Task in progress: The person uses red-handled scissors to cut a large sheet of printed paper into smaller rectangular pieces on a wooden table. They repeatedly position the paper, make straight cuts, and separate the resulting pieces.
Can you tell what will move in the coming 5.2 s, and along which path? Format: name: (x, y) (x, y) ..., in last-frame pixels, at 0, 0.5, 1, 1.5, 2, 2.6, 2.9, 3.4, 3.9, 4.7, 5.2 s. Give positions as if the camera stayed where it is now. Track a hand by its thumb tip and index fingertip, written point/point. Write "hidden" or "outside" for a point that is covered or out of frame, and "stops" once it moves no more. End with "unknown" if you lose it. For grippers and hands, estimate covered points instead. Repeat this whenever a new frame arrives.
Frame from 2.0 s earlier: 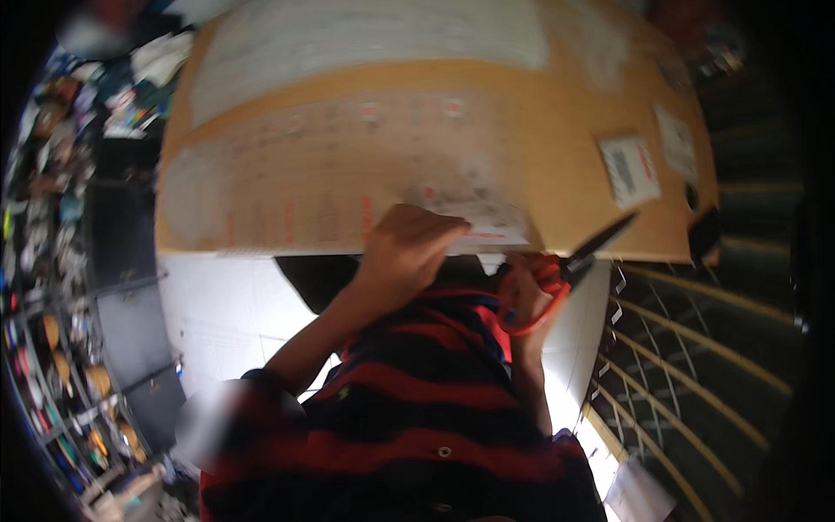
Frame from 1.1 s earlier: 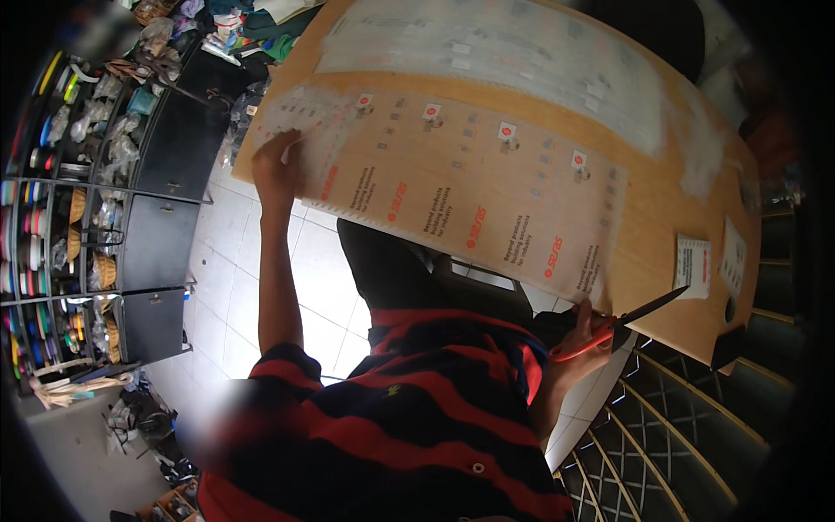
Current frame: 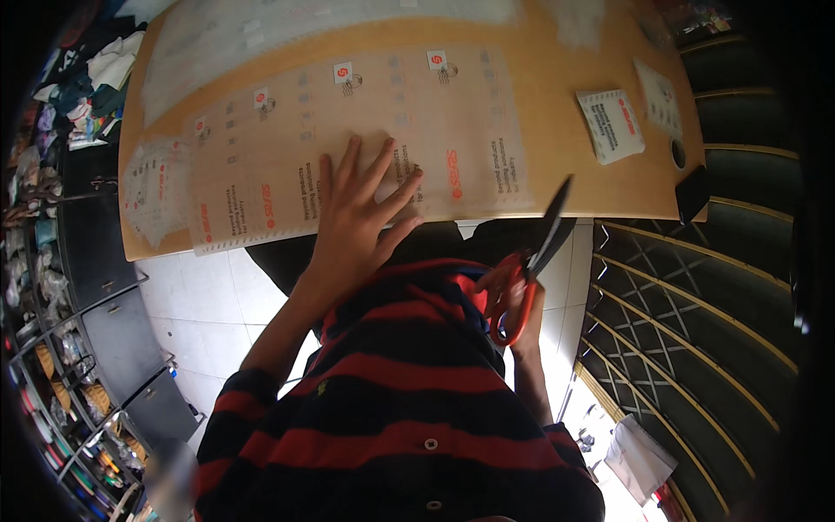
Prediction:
red-handled scissors: (531, 268) (483, 297) (478, 287) (481, 284) (479, 285) (475, 277) (474, 271) (474, 263) (464, 242) (463, 226) (457, 218)
large translucent printed sheet: (352, 146) (360, 147) (360, 152) (359, 152) (358, 153) (354, 164) (355, 165) (356, 169) (353, 175) (352, 183) (348, 187)
left hand: (410, 219)/(419, 178) (436, 213)/(445, 202) (445, 223)/(451, 215) (442, 228)/(448, 214) (442, 227)/(448, 213) (442, 232)/(448, 221) (441, 238)/(446, 226) (438, 250)/(444, 234) (432, 244)/(441, 240) (430, 257)/(432, 254) (429, 265)/(430, 262)
right hand: (509, 278)/(494, 275) (474, 319)/(474, 332) (462, 303)/(472, 325) (472, 291)/(474, 327) (461, 298)/(474, 321) (458, 286)/(467, 313) (460, 281)/(469, 311) (462, 273)/(473, 306) (459, 246)/(460, 291) (458, 232)/(463, 280) (463, 216)/(454, 275)

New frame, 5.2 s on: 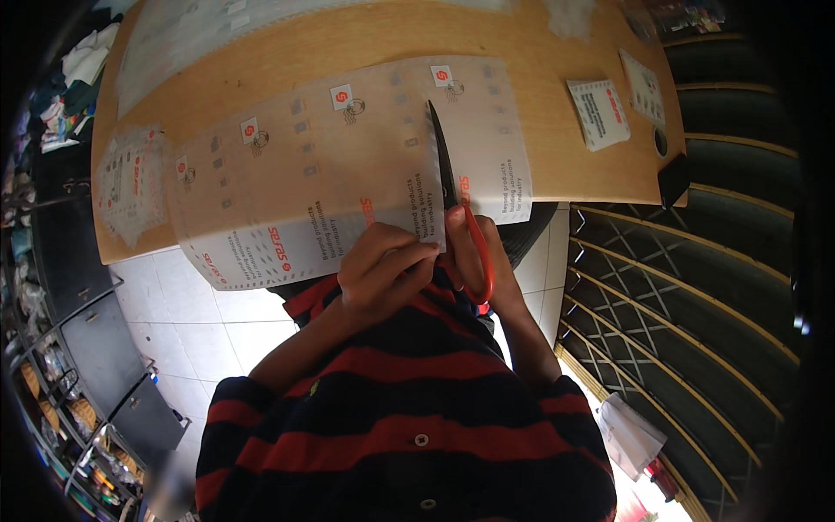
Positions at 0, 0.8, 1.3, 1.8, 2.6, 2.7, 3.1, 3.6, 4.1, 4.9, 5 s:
red-handled scissors: (453, 202) (453, 195) (453, 187) (460, 161) (552, 168) (562, 190) (571, 222) (488, 269) (474, 266) (479, 258) (478, 253)
large translucent printed sheet: (350, 170) (342, 186) (339, 192) (313, 187) (306, 146) (311, 129) (328, 93) stops
translucent printed paper rectangle: hidden hidden hidden (487, 134) (487, 134) (487, 134) (509, 137) (426, 125) (448, 132) (435, 111) (446, 127)
left hand: (426, 251)/(431, 247) (427, 275)/(431, 272) (429, 283)/(430, 281) (430, 272)/(432, 272) (422, 157)/(422, 116) (424, 143)/(427, 103) (471, 210)/(494, 192) (331, 137)/(366, 127) (374, 140)/(385, 130) (354, 129)/(364, 119) (369, 136)/(379, 125)
right hand: (461, 200)/(448, 260) (455, 190)/(448, 237) (461, 179)/(463, 250) (474, 143)/(466, 211) (561, 169)/(533, 225) (574, 191)/(540, 239) (595, 259)/(534, 257) (502, 307)/(468, 293) (469, 297)/(463, 292) (473, 291)/(469, 284) (468, 279)/(468, 278)

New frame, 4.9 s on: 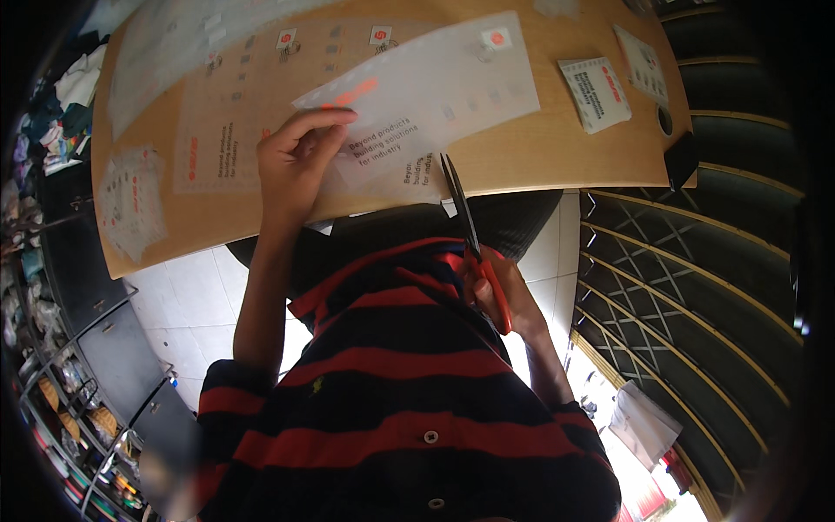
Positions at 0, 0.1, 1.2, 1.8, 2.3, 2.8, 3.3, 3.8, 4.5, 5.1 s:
red-handled scissors: (476, 252) (475, 246) (469, 237) (464, 233) (462, 227) (462, 224) (457, 213) (456, 210) (451, 208) (452, 205)
translucent printed paper rectangle: (420, 104) (432, 120) (432, 119) (439, 127) (436, 126) (437, 129) (440, 133) (438, 136) stops
left hand: (338, 131)/(346, 119) (352, 136)/(361, 124) (352, 140)/(364, 127) (353, 145)/(365, 130) (354, 146)/(366, 132) (354, 143)/(366, 129) (358, 150)/(370, 135) (362, 153)/(371, 138) (359, 154)/(371, 142) (356, 161)/(368, 146)
right hand: (469, 287)/(469, 278) (464, 275)/(468, 272) (451, 255)/(468, 266) (448, 252)/(468, 260) (444, 244)/(465, 257) (442, 244)/(463, 252) (436, 227)/(452, 242) (439, 224)/(448, 240) (432, 221)/(446, 243) (443, 220)/(453, 249)

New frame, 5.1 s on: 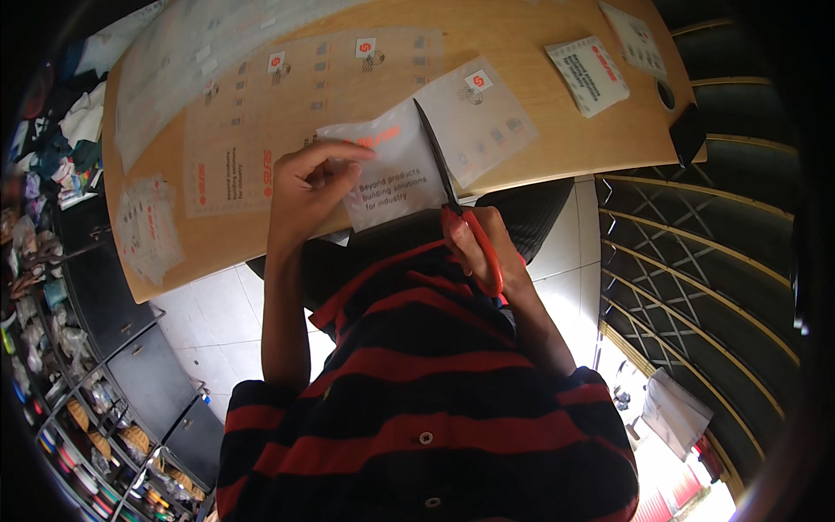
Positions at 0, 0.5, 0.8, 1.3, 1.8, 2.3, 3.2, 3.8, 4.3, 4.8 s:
red-handled scissors: (455, 206) (460, 207) (459, 205) (454, 202) (529, 215) (547, 218) (477, 224) (478, 269) (498, 280) (484, 259)
large translucent printed sheet: (304, 117) (304, 117) (304, 117) (304, 117) (304, 117) (304, 117) (304, 117) (326, 138) (342, 152) (351, 154)
translucent printed paper rectangle: (428, 146) (427, 149) (428, 149) (384, 161) (432, 141) (455, 150) (146, 221) (148, 232) stops
left hand: (356, 173)/(366, 158) (347, 170)/(358, 151) (349, 170)/(359, 152) (342, 165)/(356, 146) (407, 151)/(411, 130) (476, 202)/(493, 162) (171, 235)/(152, 222) (394, 209)/(369, 143) (412, 208)/(422, 190) (425, 219)/(433, 196)
right hand: (446, 223)/(462, 250) (451, 232)/(462, 245) (447, 224)/(458, 245) (430, 225)/(458, 242) (504, 231)/(498, 254) (531, 225)/(516, 250) (479, 269)/(473, 252) (480, 309)/(468, 296) (499, 315)/(493, 301) (481, 276)/(485, 296)

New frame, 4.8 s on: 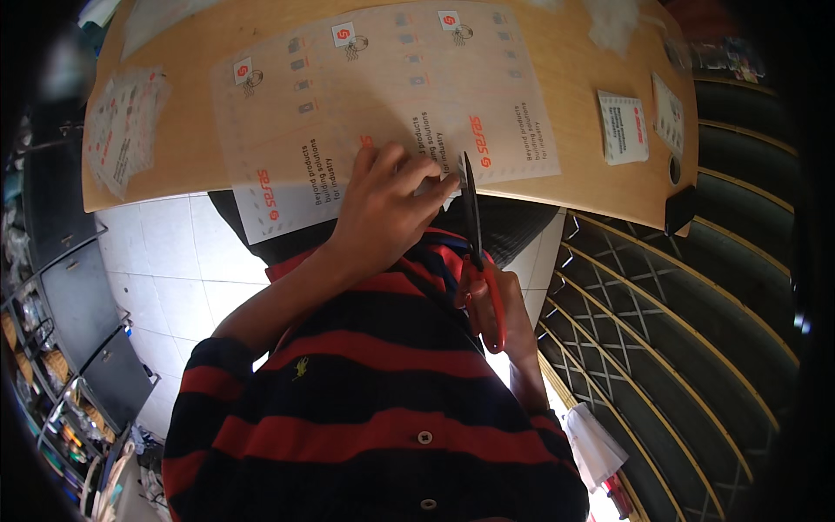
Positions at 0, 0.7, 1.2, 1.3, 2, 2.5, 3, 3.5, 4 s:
red-handled scissors: (479, 258) (482, 258) (482, 258) (482, 258) (477, 251) (469, 239) (465, 231) (464, 223) (460, 212)
large translucent printed sheet: (385, 111) (383, 113) (383, 113) (380, 112) (386, 133) (384, 143) (379, 145) stops
left hand: (431, 201)/(450, 182) (427, 202)/(453, 183) (426, 200)/(458, 183) (426, 198)/(455, 183) (437, 226)/(454, 207) (433, 236)/(450, 217) (430, 240)/(447, 222) (427, 237)/(443, 224) (419, 241)/(435, 233)
right hand: (477, 274)/(464, 295) (481, 276)/(470, 295) (476, 273)/(472, 294) (476, 272)/(473, 293) (461, 262)/(465, 285) (453, 251)/(462, 277) (453, 236)/(459, 269) (453, 235)/(452, 252) (452, 217)/(449, 243)

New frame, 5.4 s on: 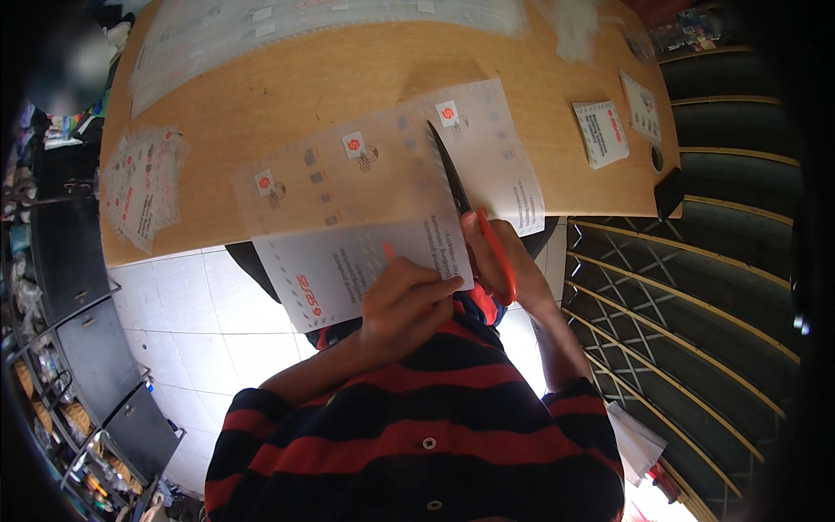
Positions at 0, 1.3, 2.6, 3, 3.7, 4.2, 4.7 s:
red-handled scissors: (468, 215) (461, 168) (553, 255) (514, 264) (508, 246) (503, 243) (498, 242)
large translucent printed sheet: (372, 206) (342, 204) (325, 120) stops
translucent printed paper rectangle: hidden (489, 145) (514, 155) (494, 139) (493, 167) stops
left hand: (442, 291)/(457, 281) (427, 276)/(439, 267) (436, 186)/(453, 180) (414, 137)/(426, 130) (426, 106)/(420, 77) (343, 8)/outside outside
right hand: (467, 213)/(473, 258) (471, 142)/(476, 212) (572, 276)/(532, 300) (521, 270)/(504, 303) (515, 259)/(497, 284) (511, 254)/(493, 283) (503, 255)/(489, 281)

